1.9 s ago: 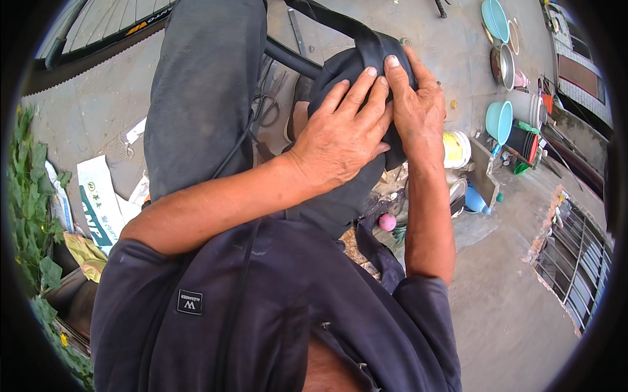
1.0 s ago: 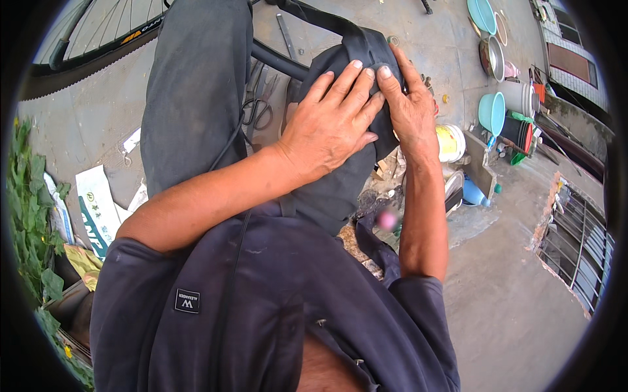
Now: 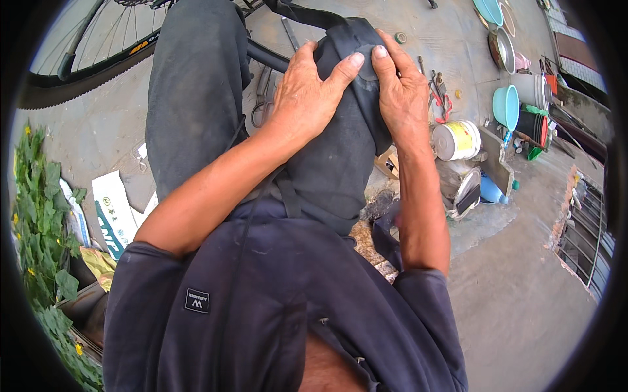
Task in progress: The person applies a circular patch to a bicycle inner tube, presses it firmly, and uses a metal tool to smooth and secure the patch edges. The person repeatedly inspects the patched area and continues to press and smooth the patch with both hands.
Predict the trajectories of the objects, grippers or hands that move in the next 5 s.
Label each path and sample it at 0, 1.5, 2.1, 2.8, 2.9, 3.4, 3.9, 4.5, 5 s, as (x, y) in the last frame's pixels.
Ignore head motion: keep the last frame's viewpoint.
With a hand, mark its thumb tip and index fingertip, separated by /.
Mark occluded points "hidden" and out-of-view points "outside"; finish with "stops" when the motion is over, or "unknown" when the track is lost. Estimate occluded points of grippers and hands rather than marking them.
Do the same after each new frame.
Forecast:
black bicycle inner tube: (367, 67) (367, 65) (363, 62) (367, 61) (369, 59) (371, 68) (368, 66) (383, 21) (331, 27)
left hand: (356, 60)/(313, 51) (365, 80)/(334, 45) (378, 84)/(359, 53) (373, 72)/(342, 52) (375, 72)/(345, 47) (367, 49)/(341, 50) (363, 43)/(353, 46) outside (331, 8)/(326, 7)
right hand: (377, 50)/(379, 37) (381, 57)/(380, 36) (374, 57)/(380, 37) (383, 57)/(388, 41) (386, 59)/(387, 45) (389, 53)/(392, 40) (390, 101)/(403, 93) (397, 66)/(406, 61) (333, 60)/(340, 56)

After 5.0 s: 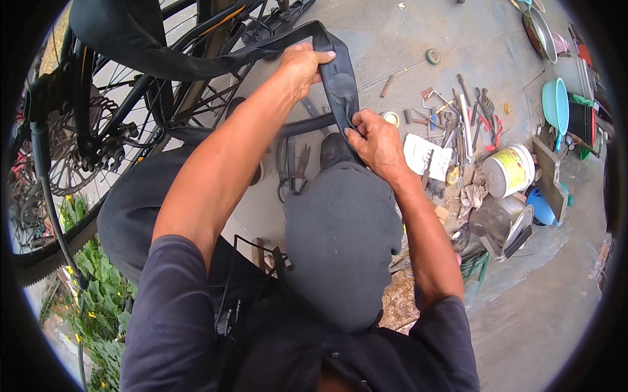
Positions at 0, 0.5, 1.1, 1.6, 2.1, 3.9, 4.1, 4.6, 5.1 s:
black bicycle inner tube: (339, 84) (337, 75) (338, 53) (325, 64) (320, 74) (318, 82) stops
left hand: (334, 53)/(327, 53) (326, 48)/(323, 47) (337, 19)/(341, 25) (322, 37)/(320, 39) (312, 63)/(310, 69) (316, 107)/(319, 88) stops
right hand: (350, 133)/(358, 124) (374, 93)/(362, 92) (337, 125)/(335, 109) (326, 146)/(332, 148) (322, 125)/(330, 131) (327, 83)/(336, 94) (329, 96)/(336, 108) (318, 77)/(336, 90) (316, 75)/(334, 89)

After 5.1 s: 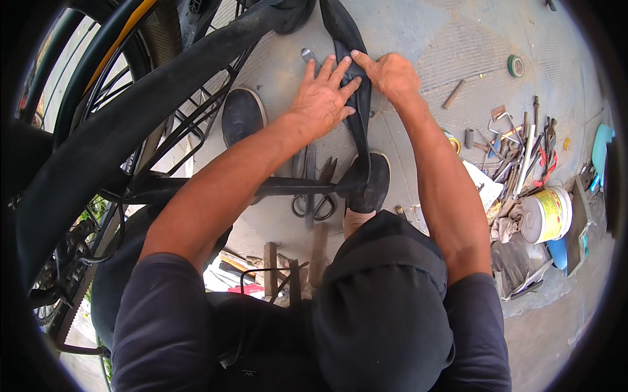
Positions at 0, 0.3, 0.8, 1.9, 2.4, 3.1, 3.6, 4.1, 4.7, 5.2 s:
black bicycle inner tube: (355, 71) (354, 69) (357, 70) (354, 63) (357, 63) (356, 58) (345, 52) (350, 66) (350, 73) (348, 71)
right hand: (354, 57)/(377, 77) (351, 53)/(376, 73) (351, 54)/(376, 70) (353, 51)/(377, 69) (358, 49)/(378, 72) (356, 50)/(375, 69) (348, 45)/(367, 64) (380, 95)/(381, 107) (499, 183)/(503, 183) (520, 159)/(527, 156)

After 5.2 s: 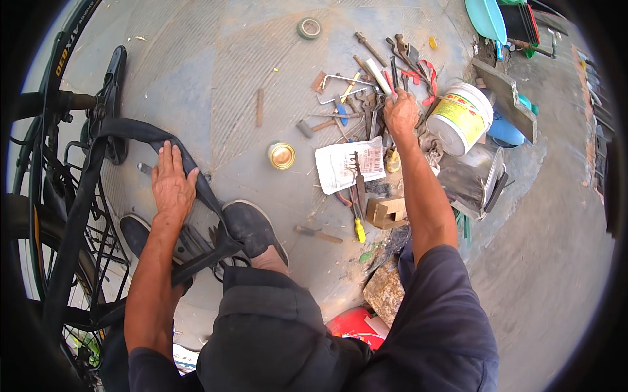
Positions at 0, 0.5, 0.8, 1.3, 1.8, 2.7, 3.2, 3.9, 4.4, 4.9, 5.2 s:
black bicycle inner tube: (182, 153) (179, 152) (179, 153) (180, 155) (178, 153) (180, 151) (178, 144) stops
rusty claw hammer: (402, 47) (402, 47) (402, 47) (402, 45) (401, 43) (407, 43) (261, 100) (206, 135) (206, 144) (199, 164) (188, 147)
left hand: (192, 170)/(173, 146) (190, 175)/(173, 149) (188, 175)/(171, 149) (188, 177)/(171, 150) (188, 178)/(171, 150) (190, 176)/(174, 149) (196, 170)/(179, 145) (203, 167)/(188, 142) stops
right hand: (389, 98)/(396, 90) (401, 73)/(409, 60) (401, 68)/(411, 57) (387, 54)/(405, 40) (390, 49)/(404, 36) (410, 44)/(416, 46) (306, 65)/(296, 68) (216, 121)/(225, 106) (210, 135)/(219, 129) (204, 159)/(212, 148) (191, 143)/(200, 129)

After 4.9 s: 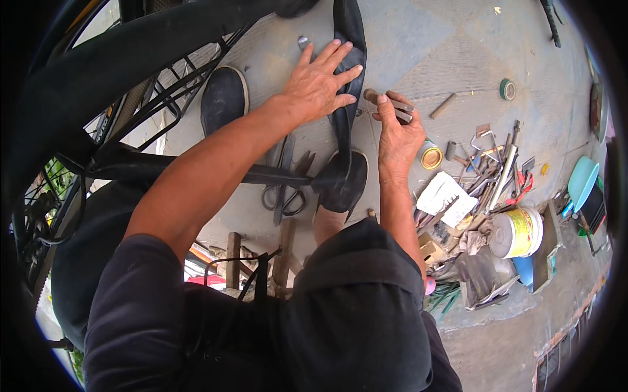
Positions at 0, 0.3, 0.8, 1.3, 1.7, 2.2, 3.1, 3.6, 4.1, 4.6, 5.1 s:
rusty claw hammer: (389, 103) (389, 79) (379, 66) (375, 64) (369, 73) (380, 59) (383, 50) (370, 46) (382, 62) (377, 65) (377, 67)
left hand: (351, 98)/(358, 67) (353, 99)/(361, 69) (352, 101)/(358, 75) (349, 104)/(355, 74) (350, 103)/(352, 77) (353, 104)/(356, 77) (355, 102)/(355, 75) (354, 102)/(355, 76) (345, 98)/(347, 76) (342, 55)/(350, 38) (343, 56)/(349, 46)
right hand: (381, 98)/(388, 95) (377, 73)/(388, 69) (364, 66)/(379, 60) (357, 63)/(372, 60) (355, 74)/(361, 58) (363, 60)/(365, 55) (359, 49)/(362, 48) (353, 50)/(355, 51) (361, 61)/(365, 56) stops

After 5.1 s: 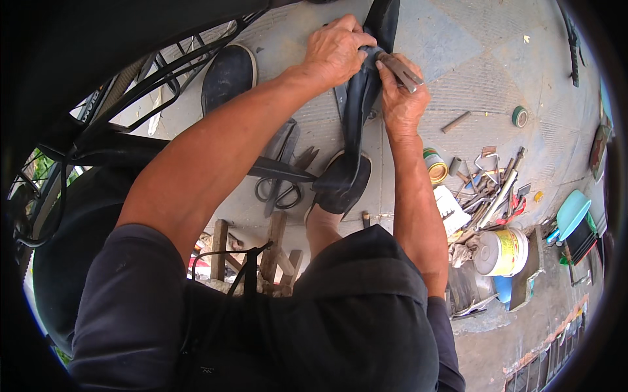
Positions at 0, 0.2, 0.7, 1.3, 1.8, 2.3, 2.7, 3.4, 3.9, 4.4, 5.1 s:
rusty claw hammer: (398, 71) (399, 70) (405, 62) (398, 45) (419, 74) (404, 77) (402, 76) (399, 75) (381, 71) (387, 70) (407, 78)
left hand: (363, 53)/(372, 43) (361, 54)/(370, 44) (358, 84)/(372, 70) (358, 86)/(372, 72) (356, 83)/(373, 66) (354, 69)/(371, 48) (343, 57)/(369, 50) (333, 55)/(363, 52) (331, 50)/(366, 53) (332, 42)/(381, 42) (361, 98)/(376, 70)
right hand: (381, 65)/(389, 58) (380, 65)/(388, 58) (382, 55)/(384, 52) (378, 45)/(383, 46) (394, 63)/(396, 62) (384, 70)/(387, 68) (382, 68)/(389, 66) (374, 66)/(380, 61) (362, 68)/(368, 62) (378, 66)/(382, 62) (389, 69)/(390, 66)

